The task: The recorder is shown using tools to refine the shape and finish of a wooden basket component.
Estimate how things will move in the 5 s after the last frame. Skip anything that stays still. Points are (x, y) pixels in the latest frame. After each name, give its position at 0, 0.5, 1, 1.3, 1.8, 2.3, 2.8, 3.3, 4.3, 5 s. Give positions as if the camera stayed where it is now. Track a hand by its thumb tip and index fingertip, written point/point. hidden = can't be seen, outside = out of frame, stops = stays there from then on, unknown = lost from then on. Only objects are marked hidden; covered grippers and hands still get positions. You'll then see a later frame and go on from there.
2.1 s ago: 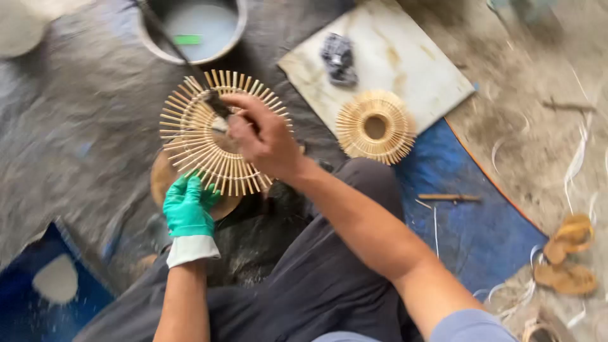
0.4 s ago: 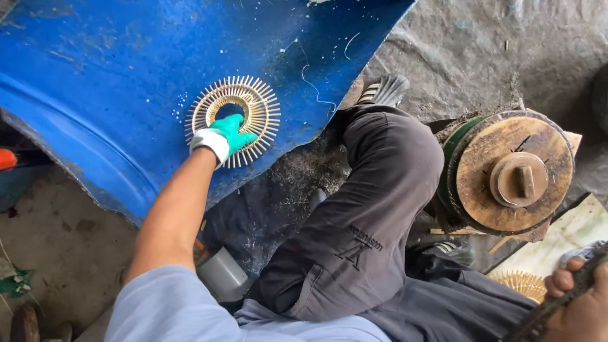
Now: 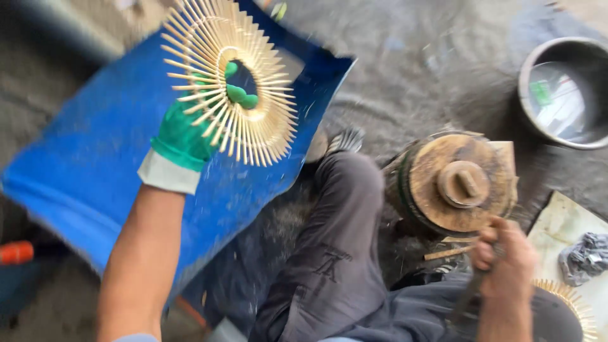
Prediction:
round spoked bamboo basket frame: (233, 81) (496, 210) (523, 193) (542, 187) (537, 197) (574, 208) (546, 195) (552, 199) stops
long dark metal blade tool: (475, 283) (542, 309) outside outside outside outside outside outside outside outside
left hand: (223, 94)/(233, 89) (443, 144)/(452, 165) (458, 194)/(461, 176) (470, 190)/(473, 170) (469, 192)/(475, 174) (491, 214)/(499, 188) (480, 193)/(483, 175) (480, 195)/(487, 180) (483, 192)/(486, 172) (479, 198)/(479, 176)
right hand: (508, 224)/(492, 220) (537, 276)/(542, 275) outside (566, 339)/(555, 298) (539, 337)/(528, 300) (560, 341)/(549, 305) outside/(574, 310) outside/(563, 314) outside/(545, 309) (566, 341)/(556, 307)

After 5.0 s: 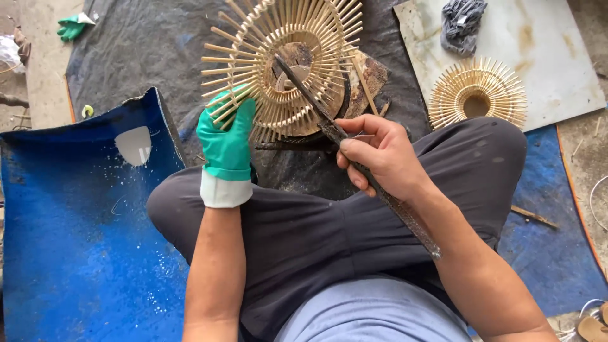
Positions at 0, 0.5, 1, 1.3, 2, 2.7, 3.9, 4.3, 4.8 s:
round spoked bamboo basket frame: (285, 62) (276, 64) (277, 56) (290, 58) (279, 56) (296, 60) (302, 58) (282, 50) (290, 59)
long dark metal blade tool: (356, 155) (355, 154) (358, 160) (351, 156) (360, 173) (354, 156) (357, 160) (360, 171) (360, 170)
left hand: (249, 106)/(237, 93) (245, 104)/(236, 89) (239, 101)/(231, 88) (246, 101)/(241, 88) (244, 101)/(236, 90) (250, 98)/(242, 79) (262, 112)/(242, 81) (240, 102)/(233, 90) (246, 100)/(239, 86)

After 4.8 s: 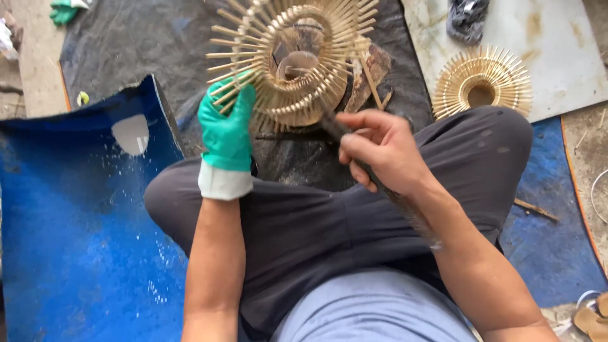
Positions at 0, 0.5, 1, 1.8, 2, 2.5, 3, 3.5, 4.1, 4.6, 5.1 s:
round spoked bamboo basket frame: (295, 48) (283, 35) (287, 42) (298, 49) (307, 52) (284, 46) (286, 51) (283, 41) (287, 44) (296, 45) (277, 40)
long dark metal blade tool: (366, 163) (366, 170) (368, 164) (363, 158) (365, 154) (367, 150) (369, 162) (372, 155) (373, 167) (361, 152) (365, 142)
left hand: (249, 90)/(242, 76) (249, 90)/(240, 77) (251, 94)/(245, 78) (252, 94)/(244, 77) (269, 100)/(249, 68) (243, 93)/(232, 80) (246, 93)/(236, 76) (246, 92)/(234, 79) (248, 94)/(236, 76) (257, 100)/(241, 80) (245, 92)/(235, 76)
right hand: (349, 140)/(339, 119) (351, 128)/(342, 107) (355, 125)/(344, 106) (346, 147)/(334, 128) (354, 135)/(340, 117) (350, 134)/(335, 116) (348, 146)/(334, 127) (354, 132)/(340, 113) (356, 131)/(346, 110) (356, 133)/(339, 116) (358, 130)/(343, 111)

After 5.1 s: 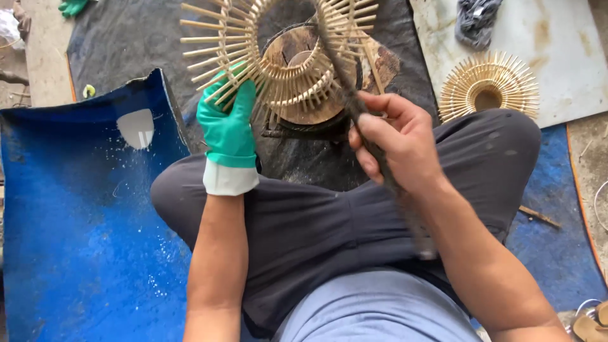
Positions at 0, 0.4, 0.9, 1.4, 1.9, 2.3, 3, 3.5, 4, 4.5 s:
round spoked bamboo basket frame: (283, 33) (289, 35) (293, 42) (278, 35) (283, 36) (283, 37) (299, 36) (277, 42) (281, 43) (281, 34)
long dark metal blade tool: (371, 138) (368, 152) (366, 154) (368, 139) (378, 166) (369, 166) (360, 150) (374, 145) (378, 162) (357, 147)
left hand: (249, 86)/(240, 69) (251, 90)/(240, 73) (256, 91)/(245, 75) (250, 89)/(235, 75) (249, 87)/(238, 72) (250, 86)/(237, 69) (263, 98)/(241, 72) (246, 90)/(234, 75) (243, 89)/(234, 73) (252, 90)/(237, 72)
right hand: (364, 126)/(349, 106) (352, 142)/(337, 122) (351, 143)/(338, 122) (363, 124)/(351, 103) (351, 139)/(335, 120) (355, 122)/(345, 102) (352, 136)/(335, 118) (359, 126)/(345, 106) (354, 143)/(339, 125) (353, 131)/(336, 112)

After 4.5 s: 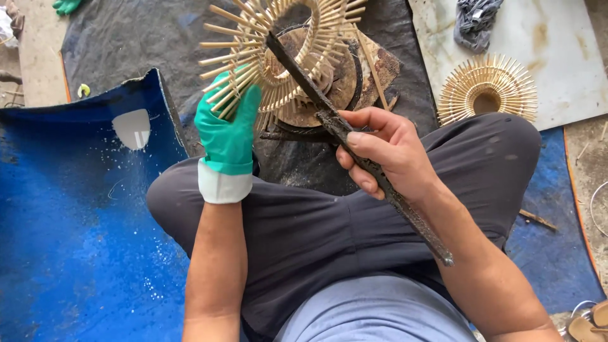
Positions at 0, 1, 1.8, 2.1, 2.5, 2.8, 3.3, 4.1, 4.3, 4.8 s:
round spoked bamboo basket frame: (284, 36) (294, 53) (280, 52) (279, 51) (294, 90) (291, 91) (292, 93) (289, 92) (296, 98) (290, 109)
long dark metal blade tool: (359, 150) (370, 149) (376, 162) (394, 166) (380, 106) (356, 84) (354, 85) (373, 102) (366, 109) (327, 72)
round wooden turntable: (311, 76) (311, 76) (311, 76) (311, 76) (311, 76) (311, 76) (311, 76) (282, 71) (288, 79) (282, 93)
left hand: (254, 92)/(239, 74) (250, 92)/(242, 75) (245, 100)/(235, 86) (243, 97)/(235, 84) (273, 125)/(280, 106) (276, 130)/(255, 102) (260, 110)/(246, 92) (275, 101)/(277, 85) (262, 103)/(260, 91) (277, 106)/(269, 101)
right hand: (356, 135)/(339, 116) (359, 143)/(344, 125) (355, 147)/(339, 127) (369, 143)/(351, 121) (366, 60)/(365, 75) (333, 92)/(338, 89) (333, 94)/(344, 94) (358, 98)/(362, 108) (361, 108)/(367, 107) (303, 88)/(320, 95)

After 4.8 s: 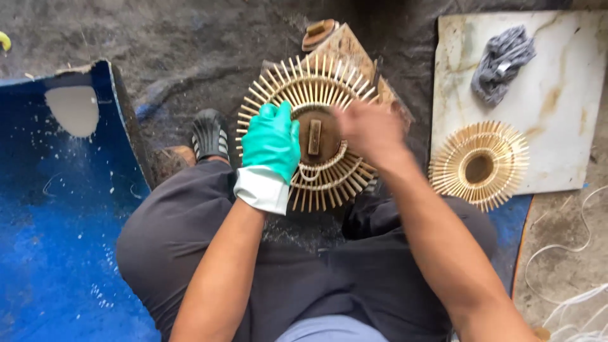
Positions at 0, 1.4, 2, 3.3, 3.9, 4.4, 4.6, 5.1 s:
round spoked bamboo basket frame: (313, 133) (319, 119) (319, 117) (316, 120) (317, 124) (315, 131) stops
long dark metal blade tool: (373, 95) (377, 103) (406, 123) (388, 247) (383, 249) (387, 245) stops
round wooden turntable: (314, 136) (322, 125) (321, 121) (318, 124) (319, 127) (318, 133) stops
left hand: (297, 125)/(287, 112) (322, 152)/(311, 106) (325, 147)/(307, 105) (329, 144)/(308, 113) (329, 148)/(305, 119) (322, 159)/(308, 122) (314, 164)/(312, 125) (323, 166)/(319, 118)
right hand: (336, 107)/(354, 118) (371, 126)/(373, 127) (412, 120)/(411, 112) (392, 221)/(384, 200) (383, 221)/(378, 203) (391, 217)/(387, 198) (390, 220)/(384, 200) (392, 218)/(391, 200)

